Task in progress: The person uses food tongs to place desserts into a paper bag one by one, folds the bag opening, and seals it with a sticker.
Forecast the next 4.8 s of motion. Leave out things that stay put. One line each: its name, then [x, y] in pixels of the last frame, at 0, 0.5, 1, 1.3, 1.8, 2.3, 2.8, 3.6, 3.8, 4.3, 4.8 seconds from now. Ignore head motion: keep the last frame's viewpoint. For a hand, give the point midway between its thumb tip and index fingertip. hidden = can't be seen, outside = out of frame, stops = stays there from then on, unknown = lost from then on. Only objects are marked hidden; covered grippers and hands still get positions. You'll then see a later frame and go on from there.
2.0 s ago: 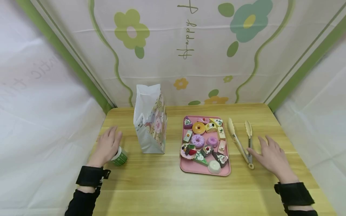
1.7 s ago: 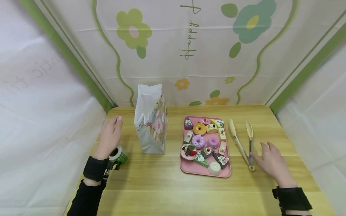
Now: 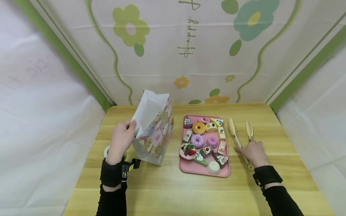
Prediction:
cream-tipped metal food tongs: [244, 143] [250, 143] [253, 143] [249, 148] [244, 163] [245, 174] [242, 174] [245, 175] [244, 174] [243, 166] [235, 144]
chocolate cake slice with white topping: [221, 160] [221, 160] [221, 160] [221, 160] [221, 160] [221, 160] [221, 160] [221, 157] [221, 155] [220, 148] [213, 126]
right hand: [243, 152] [253, 146] [258, 149] [252, 155] [249, 171] [252, 182] [248, 181] [251, 181] [251, 180] [251, 173] [241, 151]

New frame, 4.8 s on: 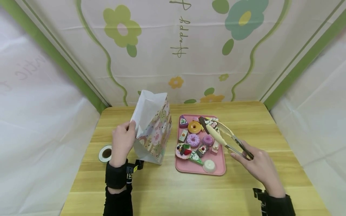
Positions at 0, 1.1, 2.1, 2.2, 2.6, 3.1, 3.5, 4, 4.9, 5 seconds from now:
cream-tipped metal food tongs: [230, 142] [175, 111] [177, 112] [181, 111] [204, 119] [223, 138] [231, 151] [236, 168] [229, 176] [228, 175]
chocolate cake slice with white topping: [209, 125] [151, 92] hidden hidden hidden hidden hidden hidden hidden hidden
right hand: [237, 149] [180, 119] [182, 119] [186, 120] [208, 126] [226, 144] [236, 157] [242, 177] [236, 185] [235, 185]

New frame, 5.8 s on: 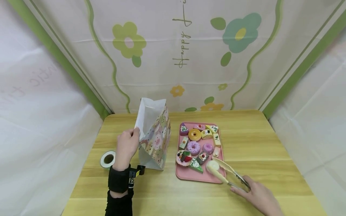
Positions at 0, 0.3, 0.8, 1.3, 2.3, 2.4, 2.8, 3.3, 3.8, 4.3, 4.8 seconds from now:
cream-tipped metal food tongs: [232, 178] [232, 178] [232, 176] [229, 168] [233, 142] [231, 138] [215, 118] [177, 112] [172, 113] [176, 115] [199, 125]
round white dessert: [213, 166] [212, 164] [212, 163] [210, 155] [211, 131] [209, 127] [190, 108] [156, 103] [154, 109] hidden hidden
right hand: [237, 187] [237, 185] [237, 184] [235, 178] [241, 154] [239, 149] [222, 128] [183, 122] [178, 119] [182, 124] [202, 134]

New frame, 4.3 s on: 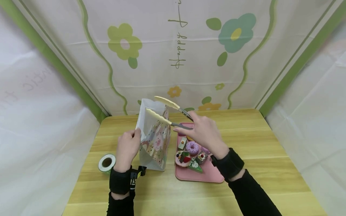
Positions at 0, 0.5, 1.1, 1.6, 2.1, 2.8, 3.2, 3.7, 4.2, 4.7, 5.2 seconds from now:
cream-tipped metal food tongs: [176, 116] [198, 125] [211, 146] [216, 170] [214, 177] [209, 178] [206, 176] [207, 176] [209, 174] [211, 173] [213, 172]
green cake slice with white topping: [195, 166] [195, 166] [195, 166] [195, 166] [195, 166] [195, 166] [195, 166] [196, 165] [198, 163] [199, 161] [200, 159]
right hand: [182, 126] [201, 135] [215, 153] [220, 181] [218, 187] [213, 189] [210, 188] [209, 187] [213, 185] [215, 184] [215, 181]

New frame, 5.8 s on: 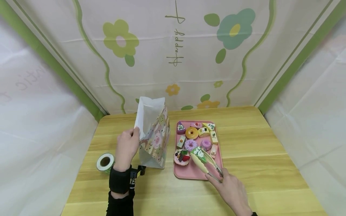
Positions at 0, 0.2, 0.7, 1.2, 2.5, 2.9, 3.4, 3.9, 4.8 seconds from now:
cream-tipped metal food tongs: [212, 170] [211, 168] [213, 165] [213, 156] [187, 117] [175, 112] [168, 112] stops
green cake slice with white topping: [200, 155] [199, 153] [201, 149] [201, 140] [171, 104] [155, 100] [151, 105] [152, 107] hidden
right hand: [214, 179] [214, 178] [215, 174] [215, 165] [191, 129] [179, 122] [173, 120] stops

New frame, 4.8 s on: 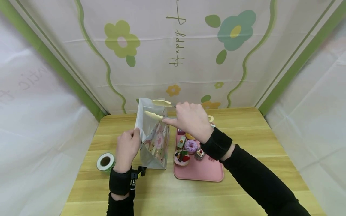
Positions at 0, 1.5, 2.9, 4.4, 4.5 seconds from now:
cream-tipped metal food tongs: [169, 112] [200, 164] [195, 169] [198, 166] [198, 165]
round pink strawberry cake: [182, 158] [182, 158] [182, 158] [188, 152] [188, 151]
right hand: [173, 121] [203, 167] [198, 177] [201, 174] [201, 174]

